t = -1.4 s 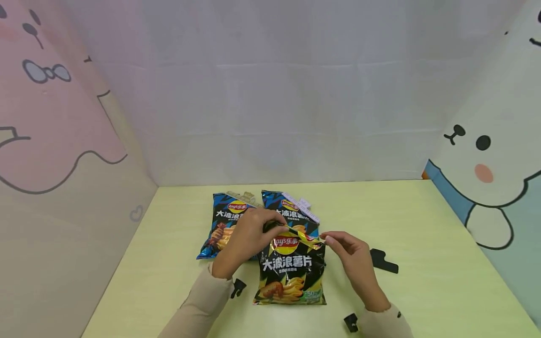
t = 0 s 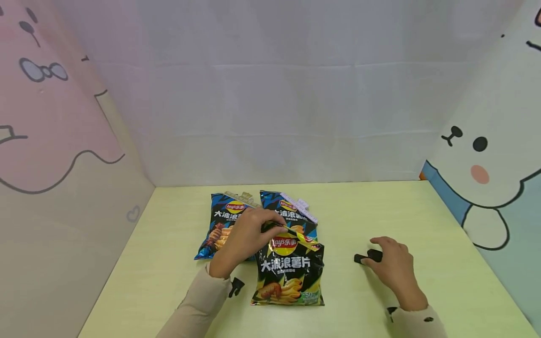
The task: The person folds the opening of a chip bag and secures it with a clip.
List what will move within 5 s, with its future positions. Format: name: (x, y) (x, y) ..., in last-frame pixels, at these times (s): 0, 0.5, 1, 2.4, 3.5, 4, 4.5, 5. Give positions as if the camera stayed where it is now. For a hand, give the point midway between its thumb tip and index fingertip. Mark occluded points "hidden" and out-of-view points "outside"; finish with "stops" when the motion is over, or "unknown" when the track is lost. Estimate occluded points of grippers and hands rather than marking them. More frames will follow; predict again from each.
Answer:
black bag clip: (374, 259) (374, 259) (366, 260) (340, 245) (307, 233) (303, 233) (304, 229) (304, 224)
left hand: (285, 229) (285, 229) (285, 228) (284, 227) (282, 225) (283, 226) (265, 219) (271, 252)
right hand: (366, 251) (373, 257) (368, 256) (342, 246) (309, 233) (306, 232) (307, 231) (306, 228)

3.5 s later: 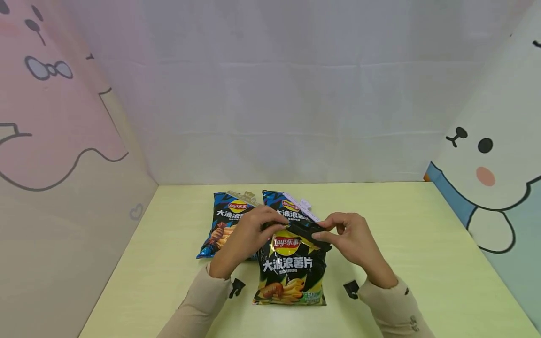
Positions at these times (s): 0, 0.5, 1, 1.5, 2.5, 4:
black and yellow chip bag: (291, 269) (293, 269) (292, 266) (292, 263) (304, 259) (361, 226)
black bag clip: (311, 234) (307, 233) (308, 230) (308, 226) (321, 222) (367, 195)
left hand: (285, 226) (286, 226) (268, 219) (273, 252) (289, 263) (342, 236)
right hand: (312, 234) (309, 233) (310, 232) (309, 228) (319, 221) (370, 191)

